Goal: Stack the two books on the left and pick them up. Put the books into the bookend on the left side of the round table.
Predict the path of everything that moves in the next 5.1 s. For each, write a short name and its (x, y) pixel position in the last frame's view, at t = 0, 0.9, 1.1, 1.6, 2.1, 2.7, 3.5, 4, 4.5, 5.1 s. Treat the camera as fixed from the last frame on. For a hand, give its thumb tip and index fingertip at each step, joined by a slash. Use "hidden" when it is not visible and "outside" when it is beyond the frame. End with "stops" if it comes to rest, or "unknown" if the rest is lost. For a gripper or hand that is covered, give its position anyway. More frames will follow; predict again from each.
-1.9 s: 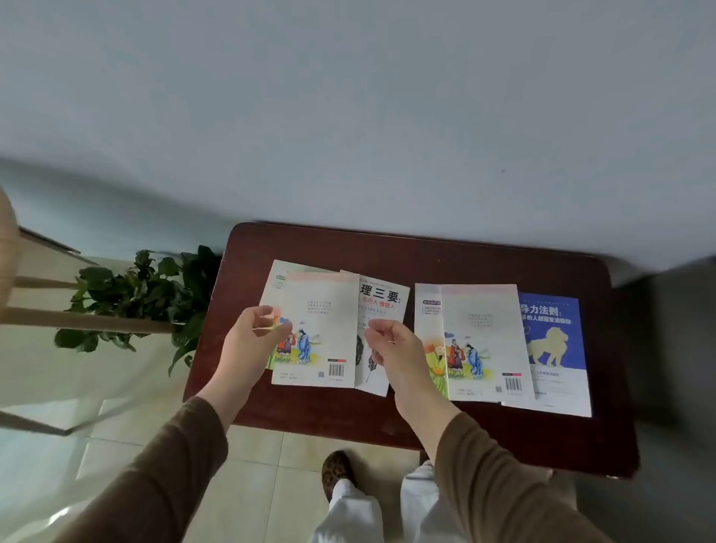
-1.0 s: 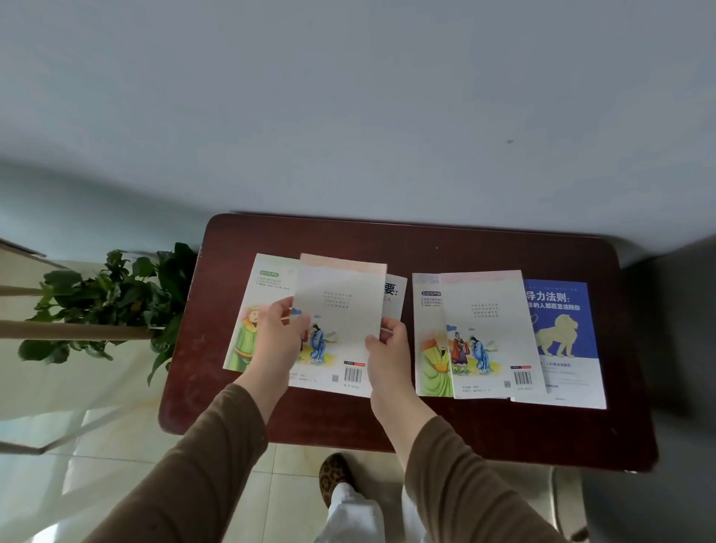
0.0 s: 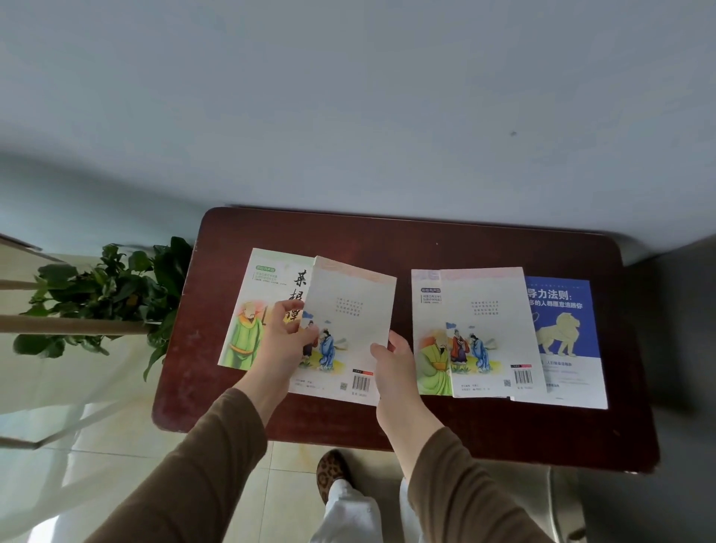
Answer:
peach-trimmed illustrated book: (345, 330) (280, 315) (283, 315) (288, 327) (261, 367) outside outside outside outside outside
green-trimmed illustrated book: (265, 309) hidden hidden (278, 329) (243, 384) hidden hidden hidden hidden hidden
left hand: (318, 328)/(306, 311) (245, 313)/(236, 298) (252, 312)/(245, 304) (263, 334)/(259, 333) (222, 394)/(218, 393) outside unknown
right hand: (377, 348)/(380, 329) (310, 335)/(325, 311) (300, 334)/(313, 311) (314, 336)/(317, 320) (292, 367)/(296, 359) outside outside outside outside outside

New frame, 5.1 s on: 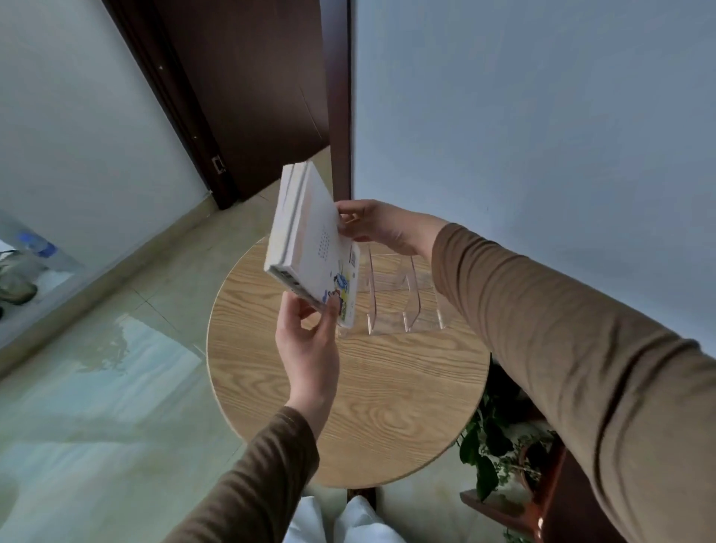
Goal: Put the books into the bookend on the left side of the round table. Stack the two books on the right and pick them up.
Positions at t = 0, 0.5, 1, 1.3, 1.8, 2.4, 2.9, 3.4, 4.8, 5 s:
peach-trimmed illustrated book: (323, 246) (349, 272) (351, 283) (351, 283) (345, 282) (345, 282) (345, 282) hidden hidden hidden
white book with bold black title: (294, 230) (330, 260) (332, 272) (332, 272) (330, 271) (330, 271) hidden hidden hidden hidden
green-trimmed illustrated book: (282, 224) (321, 258) (323, 270) (323, 269) (322, 267) (322, 267) hidden hidden hidden hidden
left hand: (333, 299)/(322, 295) (357, 316)/(346, 311) (356, 323)/(342, 333) (358, 322)/(341, 330) (358, 332)/(344, 336) (444, 396)/(440, 400) outside outside outside outside
right hand: (337, 226)/(321, 219) (354, 247)/(332, 240) (350, 252)/(333, 242) (350, 248)/(340, 244) (380, 252)/(377, 241) (527, 428)/(522, 421) outside outside outside outside

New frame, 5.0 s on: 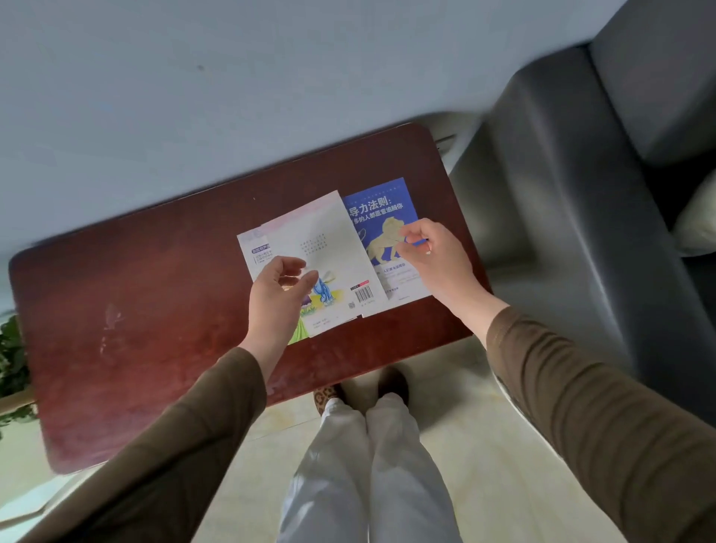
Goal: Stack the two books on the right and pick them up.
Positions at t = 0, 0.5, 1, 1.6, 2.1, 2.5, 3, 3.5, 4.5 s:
pink-trimmed illustrated book: (327, 262) (330, 263) (365, 248) (384, 251) (364, 260) (297, 277) (299, 278) (302, 286) outside
blue book with lion: (388, 240) (388, 240) (388, 240) (384, 247) (360, 261) (342, 268) (321, 277) (300, 285) hidden
purple-trimmed illustrated book: (258, 257) (258, 257) (258, 257) (258, 257) (258, 257) (270, 267) (286, 278) (301, 289) hidden
left hand: (313, 269)/(304, 267) (306, 271)/(267, 255) (331, 268)/(329, 248) (364, 267)/(365, 254) (354, 271)/(344, 255) (278, 294)/(260, 281) (277, 292)/(269, 282) (280, 299)/(262, 294) outside
right hand: (402, 242)/(400, 235) (374, 261)/(374, 246) (418, 243)/(411, 236) (417, 253)/(421, 235) (394, 253)/(396, 244) (334, 271)/(331, 249) (327, 275)/(334, 253) (327, 275)/(332, 262) outside

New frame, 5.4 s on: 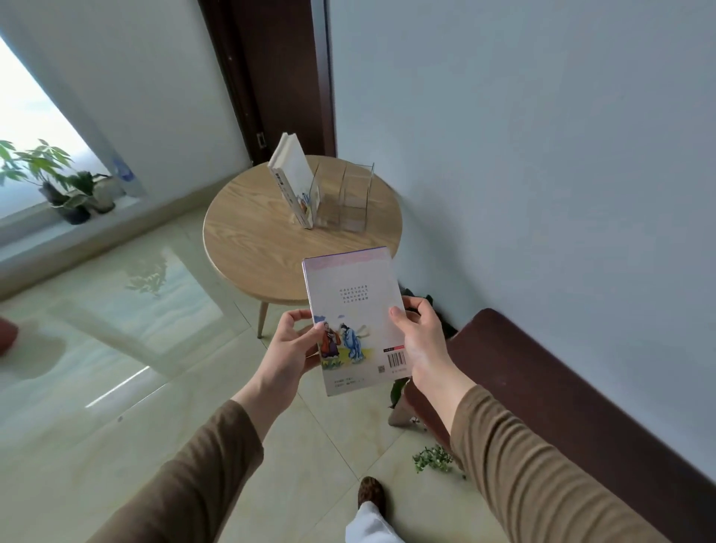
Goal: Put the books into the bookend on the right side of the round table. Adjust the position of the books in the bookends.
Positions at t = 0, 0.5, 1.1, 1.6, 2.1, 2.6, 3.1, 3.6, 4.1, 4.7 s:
peach-trimmed illustrated book: (299, 179) (299, 179) (299, 179) (299, 179) (299, 179) (299, 179) (299, 179) (299, 179) (299, 179) (312, 184)
pink-trimmed illustrated book: (357, 321) (314, 216) (302, 117) (341, 117) (354, 137) (352, 141) (335, 108) stops
blue book with lion: hidden hidden (283, 101) (327, 126) (344, 147) (342, 152) (327, 131) stops
purple-trimmed illustrated book: hidden hidden hidden (322, 113) (338, 131) (337, 130) (320, 90) stops
left hand: (322, 323)/(318, 318) (300, 252)/(300, 255) (307, 183)/(297, 181) (346, 188)/(334, 174) (354, 202)/(347, 184) (356, 203)/(348, 204) (337, 170)/(321, 170) (276, 153)/(268, 145) (281, 157)/(276, 151) (279, 156)/(275, 156)
right hand: (394, 306)/(398, 302) (356, 228)/(363, 227) (337, 144)/(336, 144) (349, 146)/(340, 141) (359, 163)/(353, 160) (357, 158)/(351, 158) (341, 127)/(337, 123) (291, 148)/(282, 139) (297, 153)/(289, 145) (309, 147)/(312, 145)

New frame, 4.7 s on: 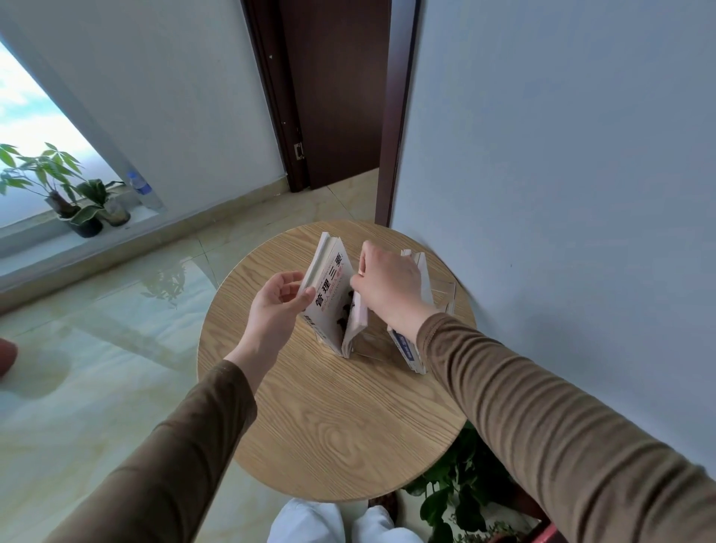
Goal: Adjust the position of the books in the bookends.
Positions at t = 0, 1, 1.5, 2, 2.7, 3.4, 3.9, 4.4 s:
peach-trimmed illustrated book: (357, 308) (322, 248) (331, 291) (334, 297) (338, 298) (333, 289) stops
white book with bold black title: (332, 293) hidden hidden (316, 273) (316, 273) (326, 262) stops
left hand: (312, 287)/(306, 277) (253, 221)/(249, 227) (300, 306)/(299, 312) (307, 307)/(306, 309) (310, 311)/(299, 287) (310, 310)/(316, 279) stops
right hand: (360, 274)/(366, 271) (332, 147)/(344, 152) (313, 228)/(319, 227) (327, 244)/(332, 241) (322, 246)/(331, 237) (325, 356)/(350, 299) (325, 350)/(352, 302) (322, 351)/(350, 299)

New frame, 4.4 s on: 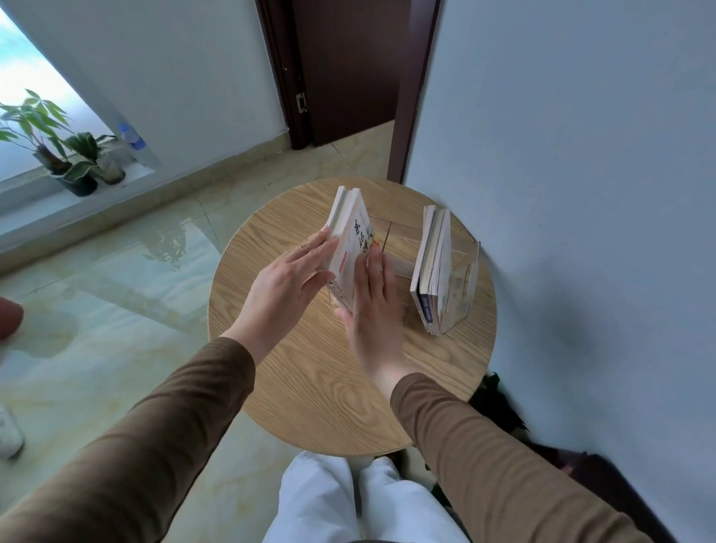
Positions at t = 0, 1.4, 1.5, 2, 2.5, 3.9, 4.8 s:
peach-trimmed illustrated book: (355, 246) (436, 224) stops
white book with bold black title: (343, 218) (336, 231) stops
green-trimmed illustrated book: (335, 214) (352, 223) stops
pink-trimmed illustrated book: (443, 271) (483, 276) (491, 278) (593, 251) (508, 253) (463, 280) (455, 263)
blue book with lion: (432, 269) (448, 269) (448, 269) (464, 279) hidden (435, 269) (435, 257)
purple-trimmed illustrated book: (422, 255) (435, 243) (435, 243) (444, 263) hidden (430, 237) (429, 235)
left hand: (330, 273)/(332, 235) (420, 263)/(419, 223) (421, 262)/(418, 223) (503, 192)/(466, 143) (436, 237)/(438, 244) (435, 289)/(436, 243) (433, 294)/(436, 247)
right hand: (337, 311)/(367, 258) (470, 250)/(464, 233) (472, 252)/(478, 240) (582, 178)/(562, 153) (459, 177)/(477, 164) (446, 260)/(467, 206) (416, 317)/(452, 258)

